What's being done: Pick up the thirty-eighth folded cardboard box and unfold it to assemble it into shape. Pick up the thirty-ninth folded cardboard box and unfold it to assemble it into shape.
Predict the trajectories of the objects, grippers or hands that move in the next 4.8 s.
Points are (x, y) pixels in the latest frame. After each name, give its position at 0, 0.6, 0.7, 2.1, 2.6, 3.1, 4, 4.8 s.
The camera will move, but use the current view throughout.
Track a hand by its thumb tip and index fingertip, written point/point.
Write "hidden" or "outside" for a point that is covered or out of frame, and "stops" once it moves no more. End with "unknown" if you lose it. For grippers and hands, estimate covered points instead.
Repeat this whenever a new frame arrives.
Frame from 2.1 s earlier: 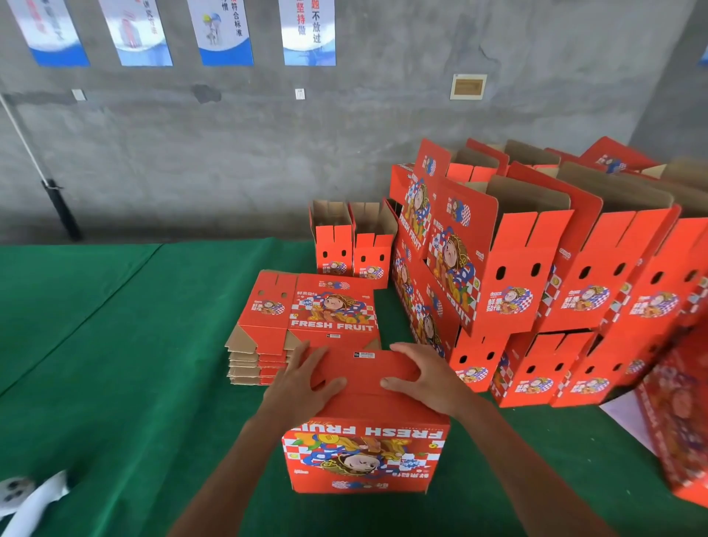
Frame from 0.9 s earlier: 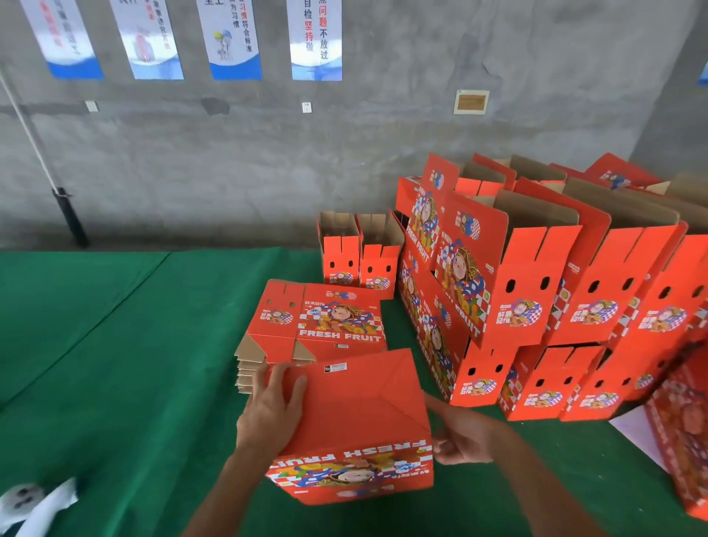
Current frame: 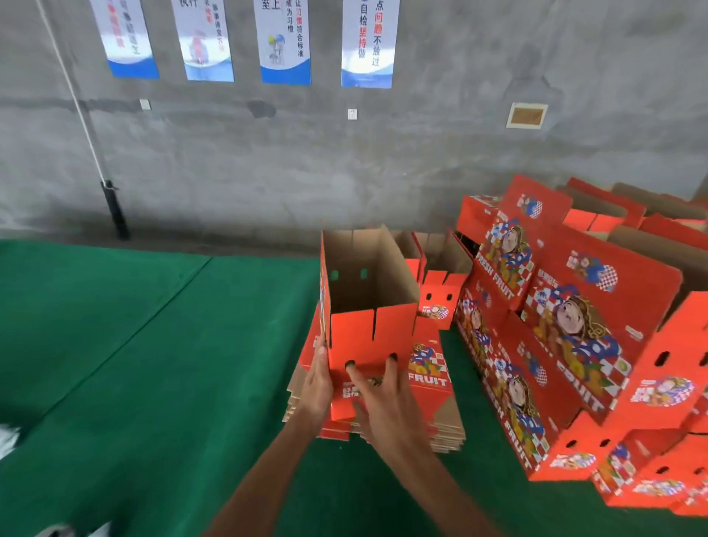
red Fresh Fruit cardboard box: (367, 321) (368, 319) (370, 325) (483, 530) outside outside outside outside
right hand: (355, 396)/(351, 357) (348, 384)/(352, 354) (349, 393)/(351, 363) outside outside outside outside (463, 418)/(464, 421)

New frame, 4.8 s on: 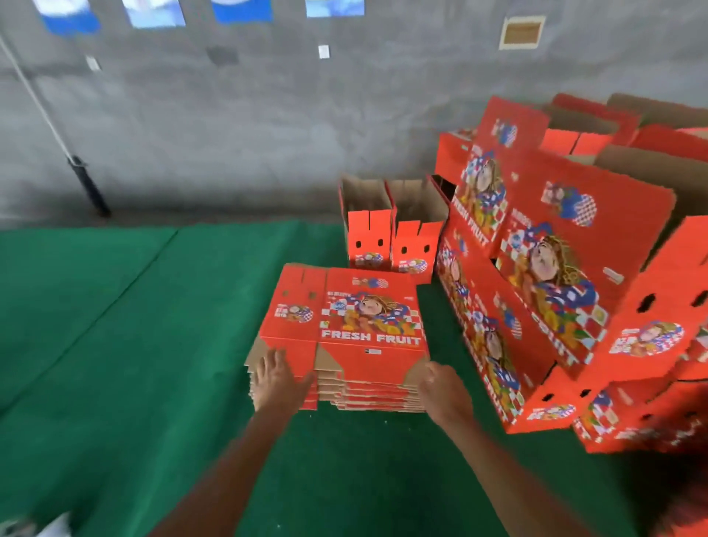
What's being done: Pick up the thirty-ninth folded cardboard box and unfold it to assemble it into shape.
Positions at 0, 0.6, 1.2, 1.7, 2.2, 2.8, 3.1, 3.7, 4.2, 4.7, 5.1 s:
red Fresh Fruit cardboard box: (345, 321) (338, 319) (350, 335) (373, 440) (378, 477) (370, 475) (375, 484) (379, 497) (380, 498) (378, 507) (380, 501)
left hand: (316, 368)/(278, 347) (307, 357)/(281, 340) (259, 328)/(255, 343) (220, 363)/(219, 369) (245, 414)/(252, 382) (266, 428)/(275, 403) (292, 433)/(257, 368) (289, 439)/(303, 392) (322, 427)/(336, 425) (353, 440)/(330, 380) (365, 451)/(327, 386)
right hand: (421, 378)/(423, 381) (397, 371)/(415, 373) (440, 352)/(440, 330) (522, 349)/(515, 354) (525, 392)/(519, 398) (522, 386)/(522, 388) (471, 416)/(475, 389) (418, 373)/(456, 403) (430, 410)/(434, 388) (419, 462)/(414, 404) (404, 456)/(416, 395)

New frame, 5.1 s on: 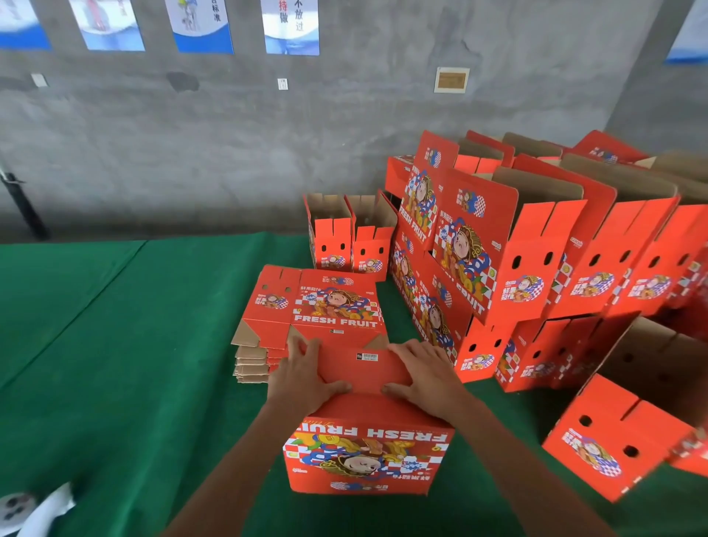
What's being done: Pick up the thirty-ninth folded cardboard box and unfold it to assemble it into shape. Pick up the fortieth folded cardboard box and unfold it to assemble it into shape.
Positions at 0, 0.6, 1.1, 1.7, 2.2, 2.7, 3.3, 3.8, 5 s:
red Fresh Fruit cardboard box: (365, 421) (363, 424) (349, 400) (444, 366) outside outside outside (682, 340) (682, 340)
left hand: (353, 385)/(319, 344) (326, 355)/(310, 353) (287, 344)/(280, 361) (381, 363)/(377, 333) (582, 206)/(586, 198) (704, 257)/outside (671, 284)/(704, 283) (669, 287)/(675, 275) (297, 331)/(258, 321)
right hand: (381, 385)/(387, 344) (435, 387)/(430, 437) (428, 373)/(423, 385) (422, 444)/(415, 404) (627, 334)/(650, 276) outside outside/(707, 329) outside (364, 350)/(376, 351)

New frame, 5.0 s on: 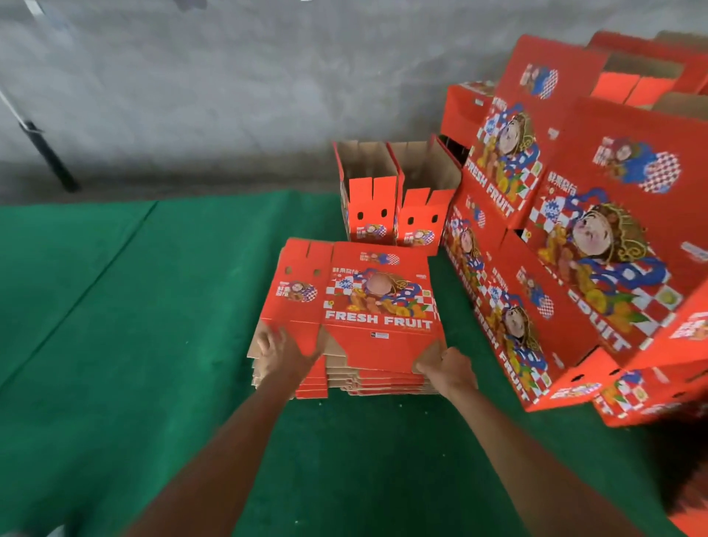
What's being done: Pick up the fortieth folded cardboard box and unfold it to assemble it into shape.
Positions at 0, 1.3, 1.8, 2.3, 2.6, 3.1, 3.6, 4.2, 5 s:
red Fresh Fruit cardboard box: (352, 304) outside outside outside outside outside outside outside outside
left hand: (329, 342)/(279, 324) (243, 396)/(244, 411) (286, 465)/(301, 445) outside/(336, 514) outside/(330, 509) (353, 514)/(364, 433) (348, 493)/(312, 401) outside/(378, 498) (437, 518)/(380, 416)
right hand: (416, 368)/(433, 367) (612, 380)/(598, 385) (603, 416)/(593, 430) (599, 399)/(601, 407) (599, 406)/(606, 412) (645, 484)/(622, 440) (530, 509)/(528, 441) (529, 488)/(541, 412) (514, 531)/(513, 440)

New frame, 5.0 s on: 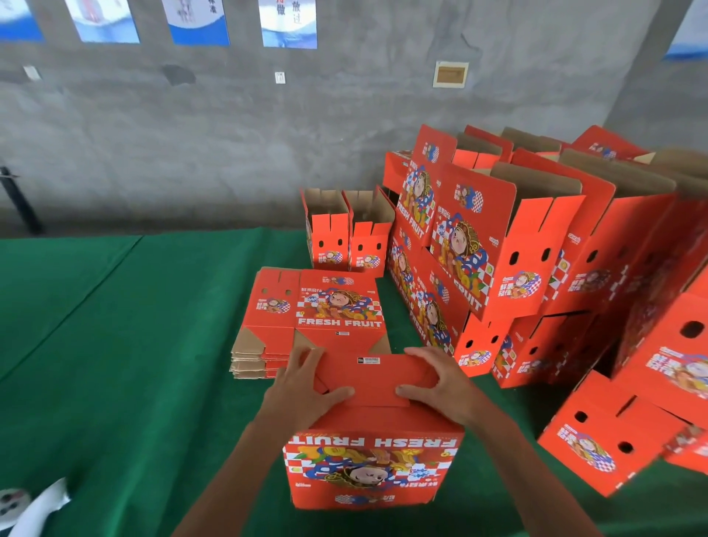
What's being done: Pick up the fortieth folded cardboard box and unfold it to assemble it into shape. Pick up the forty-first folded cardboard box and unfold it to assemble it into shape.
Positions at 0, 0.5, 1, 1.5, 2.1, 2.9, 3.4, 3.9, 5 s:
red Fresh Fruit cardboard box: (371, 430) (369, 437) (353, 428) (383, 342) (529, 22) (552, 88) (556, 87) (546, 82) (546, 82)
left hand: (356, 387)/(325, 345) (334, 365)/(319, 359) (305, 367)/(291, 359) (304, 352)/(308, 341) (473, 66)/(453, 54) (543, 91)/(512, 87) (554, 103)/(518, 90) (390, 221)/(369, 202) (296, 339)/(266, 336)
right hand: (398, 387)/(404, 350) (456, 352)/(439, 380) (433, 385)/(419, 423) (404, 364)/(407, 324) (524, 106)/(532, 44) (568, 117)/(565, 73) (588, 108)/(586, 64) (426, 207)/(424, 182) (370, 337)/(375, 346)

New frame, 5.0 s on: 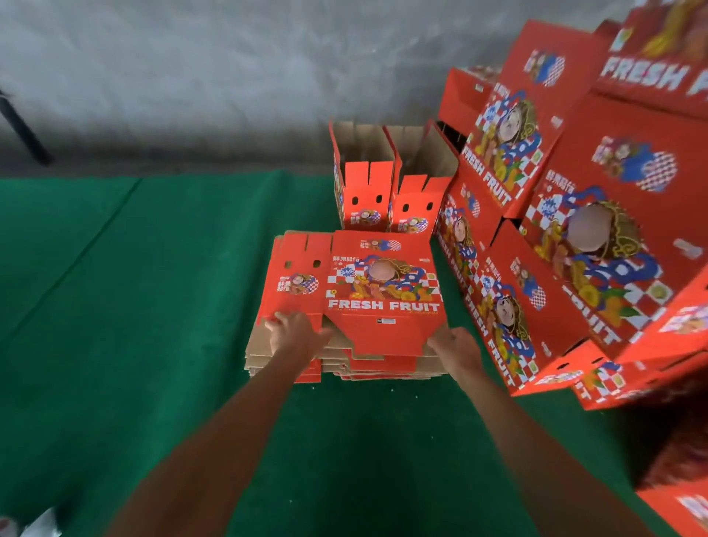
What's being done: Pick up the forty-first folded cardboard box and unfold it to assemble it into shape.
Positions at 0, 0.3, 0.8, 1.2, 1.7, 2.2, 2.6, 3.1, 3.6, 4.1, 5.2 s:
red Fresh Fruit cardboard box: (354, 290) (374, 275) (453, 365) (462, 486) (472, 508) (480, 514) (475, 509) (483, 533) (473, 510) outside (457, 504)
left hand: (330, 331)/(291, 321) (303, 296)/(293, 309) (266, 239)/(247, 277) (275, 370)/(272, 382) (309, 414)/(319, 404) (365, 494)/(369, 421) (381, 425)/(364, 392) (359, 429)/(372, 370) (422, 446)/(435, 422) (426, 425)/(399, 390) (406, 401)/(381, 366)
right hand: (429, 337)/(434, 349) (450, 311)/(454, 291) (633, 241)/(612, 252) (576, 368)/(570, 354) (604, 408)/(601, 392) (599, 414)/(587, 389) (608, 417)/(636, 365) (535, 411)/(542, 379) (500, 387)/(528, 331) (512, 432)/(502, 379) (554, 454)/(543, 500)

